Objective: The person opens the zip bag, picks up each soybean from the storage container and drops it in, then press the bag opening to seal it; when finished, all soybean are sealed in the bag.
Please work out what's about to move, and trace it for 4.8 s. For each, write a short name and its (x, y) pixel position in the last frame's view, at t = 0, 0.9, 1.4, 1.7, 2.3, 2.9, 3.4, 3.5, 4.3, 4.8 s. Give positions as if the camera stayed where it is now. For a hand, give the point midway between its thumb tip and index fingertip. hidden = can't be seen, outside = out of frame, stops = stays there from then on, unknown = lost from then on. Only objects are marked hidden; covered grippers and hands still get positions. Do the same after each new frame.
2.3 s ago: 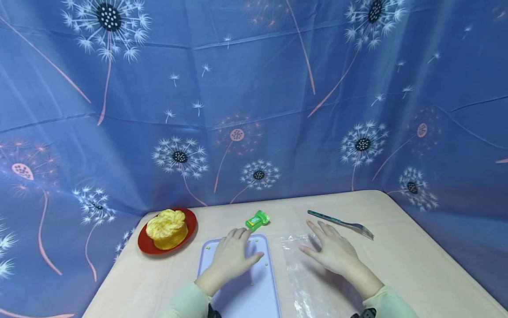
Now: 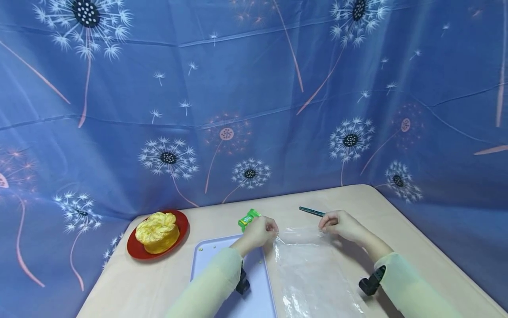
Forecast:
left hand: (282, 236) (286, 238) (301, 238) (301, 241) (300, 247) (306, 266) (301, 256) (300, 255) (288, 244) (245, 234)
right hand: (326, 230) (309, 238) (309, 238) (308, 238) (307, 234) (307, 228) (308, 222) (311, 226) (316, 240) (316, 240)

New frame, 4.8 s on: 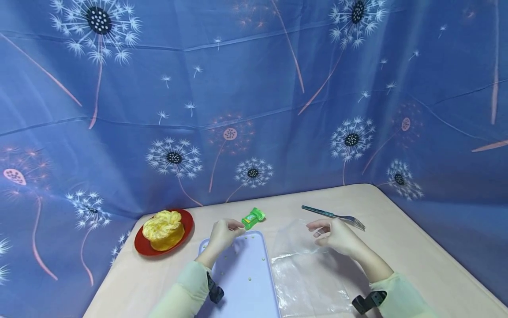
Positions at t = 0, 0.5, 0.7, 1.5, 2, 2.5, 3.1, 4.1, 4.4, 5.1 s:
soybean: hidden (246, 239) (247, 239) (274, 224) (288, 231) hidden hidden hidden hidden hidden
soybean: (253, 237) (253, 237) (253, 237) hidden hidden hidden (253, 239) (265, 219) (280, 222) (283, 226)
left hand: (248, 231) (252, 240) (252, 240) (280, 224) (294, 230) (272, 214) (258, 237) (268, 220) (286, 223) (288, 225)

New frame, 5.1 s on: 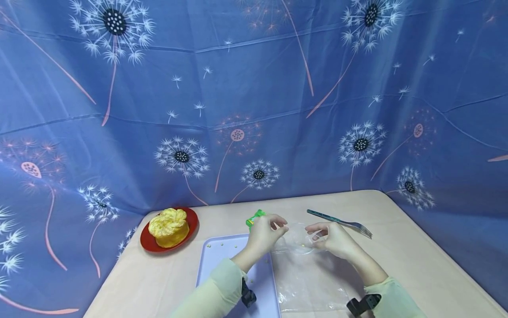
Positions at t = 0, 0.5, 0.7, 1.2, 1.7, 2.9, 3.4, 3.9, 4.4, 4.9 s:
soybean: (266, 262) (266, 262) (266, 262) (266, 261) (269, 243) hidden hidden hidden hidden hidden
soybean: (235, 246) (235, 246) (235, 246) (235, 246) (235, 246) (235, 246) (235, 246) (235, 245) (247, 234) (282, 227)
left hand: (292, 228) (269, 237) (269, 253) (271, 265) (274, 245) (273, 223) (241, 241) (240, 248) (251, 236) (288, 228)

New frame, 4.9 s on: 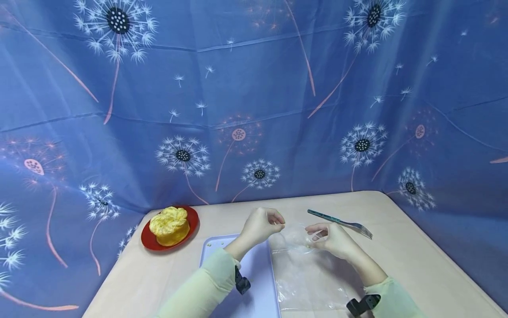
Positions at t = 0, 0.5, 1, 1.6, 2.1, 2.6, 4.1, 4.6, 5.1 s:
soybean: (283, 226) (297, 234) hidden hidden hidden hidden hidden hidden hidden
soybean: (223, 244) (223, 244) (223, 244) (223, 244) (223, 243) (255, 226) hidden hidden hidden
left hand: (289, 228) (302, 233) (261, 219) (226, 242) (227, 245) (259, 230) (257, 221) (216, 239) (215, 245)

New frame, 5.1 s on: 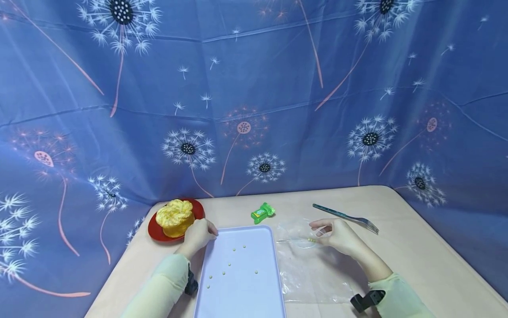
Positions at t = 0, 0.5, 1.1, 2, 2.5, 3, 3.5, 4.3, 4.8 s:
soybean: (216, 237) (231, 226) (286, 223) hidden hidden hidden hidden hidden hidden
soybean: hidden hidden (214, 239) (214, 239) (214, 237) (214, 236) (221, 233) (294, 227) hidden
left hand: (220, 238) (235, 228) (291, 225) (280, 221) (228, 222) (217, 238) (226, 235) (299, 227) (297, 219)

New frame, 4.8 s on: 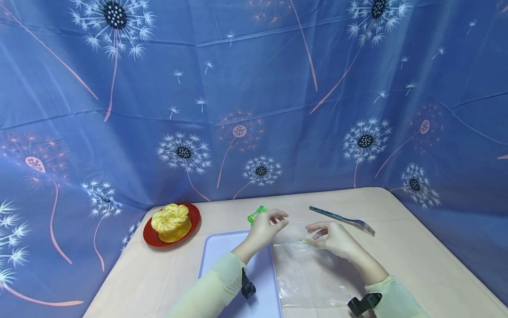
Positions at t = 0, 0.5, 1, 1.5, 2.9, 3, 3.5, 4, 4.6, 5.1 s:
soybean: (231, 254) (231, 254) (231, 254) (231, 254) (231, 254) (231, 254) (231, 254) (232, 253) (274, 226) (291, 229)
left hand: (293, 222) (252, 232) (245, 253) (249, 251) (282, 224) (271, 224) (235, 249) (238, 256) (279, 228) (297, 229)

